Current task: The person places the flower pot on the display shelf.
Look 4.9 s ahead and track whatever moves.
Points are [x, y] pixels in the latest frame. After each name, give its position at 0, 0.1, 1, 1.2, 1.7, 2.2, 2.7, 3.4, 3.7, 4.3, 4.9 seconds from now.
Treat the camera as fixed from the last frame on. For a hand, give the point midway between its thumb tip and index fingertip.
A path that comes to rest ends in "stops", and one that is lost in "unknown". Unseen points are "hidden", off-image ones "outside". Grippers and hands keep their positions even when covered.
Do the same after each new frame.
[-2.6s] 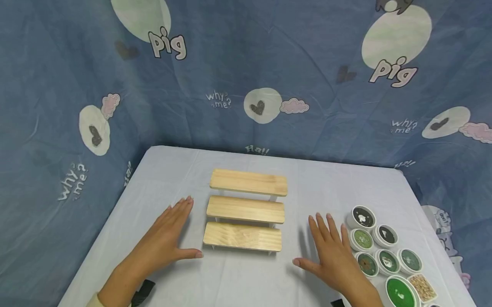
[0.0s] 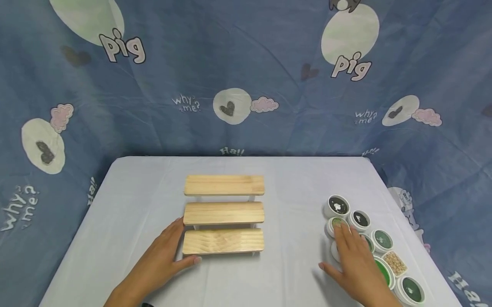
large white pot with bright green filling: [382, 273] [382, 273] [382, 273] [382, 273] [382, 273] [382, 273] [371, 265] [365, 265] [360, 264] [346, 262] [333, 253]
right hand: [320, 243] [323, 244] [345, 255] [349, 259] [351, 262] [360, 266] [360, 266] [353, 268] [347, 268] [332, 267] [324, 261]

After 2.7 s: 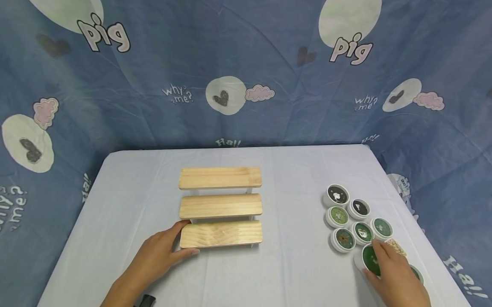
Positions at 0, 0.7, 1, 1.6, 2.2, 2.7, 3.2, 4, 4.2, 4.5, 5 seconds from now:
large white pot with bright green filling: [371, 260] [365, 261] [359, 261] [346, 260] [333, 253] [320, 241] [307, 232] [292, 216] [288, 212] [282, 204] [274, 194]
right hand: [359, 256] [352, 259] [345, 258] [331, 259] [322, 253] [311, 240] [298, 232] [280, 218] [277, 214] [271, 206] [264, 196]

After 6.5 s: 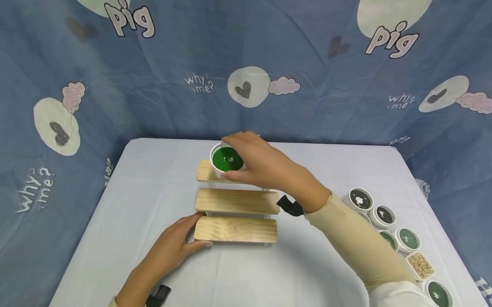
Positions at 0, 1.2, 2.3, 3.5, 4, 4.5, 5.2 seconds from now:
large white pot with bright green filling: [227, 160] [204, 159] stops
right hand: [216, 159] [191, 156] [251, 170] [335, 186] [347, 192] [349, 196] [348, 196]

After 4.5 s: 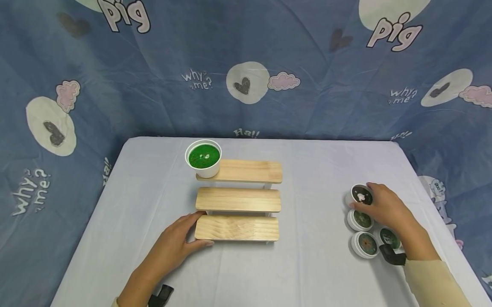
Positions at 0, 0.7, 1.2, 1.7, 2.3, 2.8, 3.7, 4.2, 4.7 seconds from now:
white pot with black filling and white patch: [361, 196] [360, 196] [361, 196] [358, 195] [354, 192] [347, 189] [336, 188] [327, 186] [319, 182]
right hand: [350, 193] [349, 193] [350, 193] [347, 192] [343, 189] [337, 187] [324, 187] [316, 185] [309, 181]

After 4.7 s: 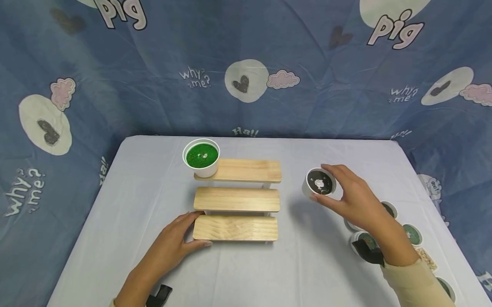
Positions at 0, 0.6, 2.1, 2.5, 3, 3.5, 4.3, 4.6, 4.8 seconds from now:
white pot with black filling and white patch: [319, 182] [313, 167] [260, 156] [248, 157] [242, 158] stops
right hand: [308, 181] [302, 167] [250, 153] [239, 154] [232, 155] [231, 156] [252, 162] [272, 172] [288, 180]

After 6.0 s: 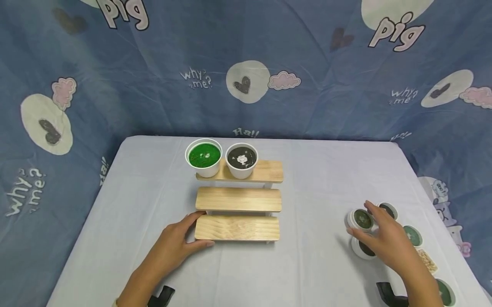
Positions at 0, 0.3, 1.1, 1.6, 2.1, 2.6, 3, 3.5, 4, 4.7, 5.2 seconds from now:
small white pot with light green filling: [361, 219] [361, 219] [360, 219] [360, 219] [358, 214] [354, 209] [343, 202] [329, 188] [315, 183] [295, 172] [285, 165]

